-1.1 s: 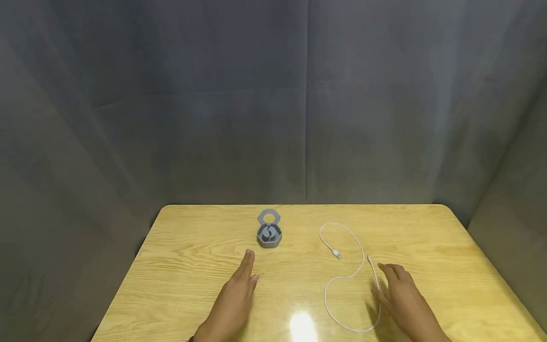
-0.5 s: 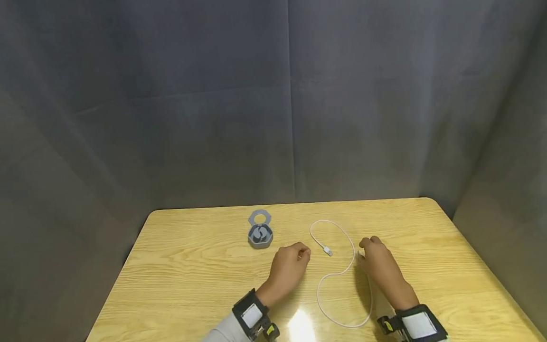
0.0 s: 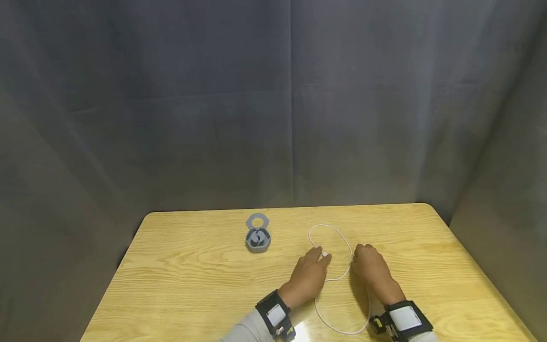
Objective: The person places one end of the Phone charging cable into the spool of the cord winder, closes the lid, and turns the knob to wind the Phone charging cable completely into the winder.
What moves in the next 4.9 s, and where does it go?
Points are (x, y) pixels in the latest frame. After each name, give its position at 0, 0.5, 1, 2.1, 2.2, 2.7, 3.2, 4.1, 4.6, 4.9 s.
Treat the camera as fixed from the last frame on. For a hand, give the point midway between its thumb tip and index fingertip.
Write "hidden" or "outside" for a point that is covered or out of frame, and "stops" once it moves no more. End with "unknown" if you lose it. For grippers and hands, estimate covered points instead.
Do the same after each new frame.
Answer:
white phone charging cable: (336, 279) (334, 279) (334, 280) (344, 290) (344, 290) (342, 293) (340, 293) (328, 299) (318, 293) (322, 291)
left hand: (326, 256) (311, 264) (297, 262) (305, 249) (306, 249) (308, 248) (313, 248) (316, 255) (310, 253) (308, 251)
right hand: (353, 256) (351, 255) (353, 258) (344, 233) (341, 235) (333, 240) (324, 244) (308, 255) stops

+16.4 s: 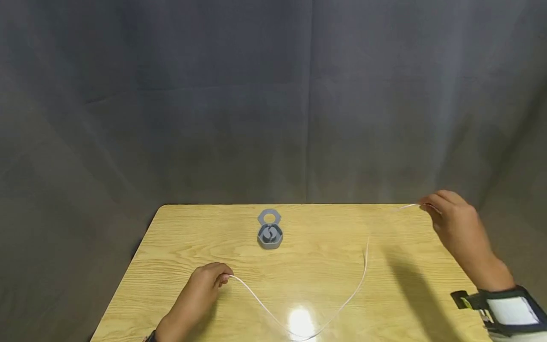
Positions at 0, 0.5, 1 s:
white phone charging cable: (255, 296) (244, 293) (242, 295)
left hand: (233, 272) (220, 274) (219, 276)
right hand: (416, 203) (396, 224) (361, 220)

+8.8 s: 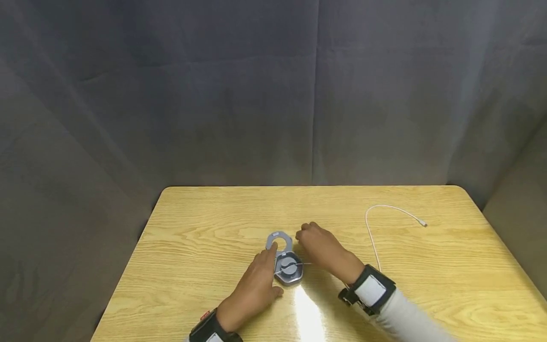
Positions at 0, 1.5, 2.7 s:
right hand: (298, 240) (285, 251) (287, 262)

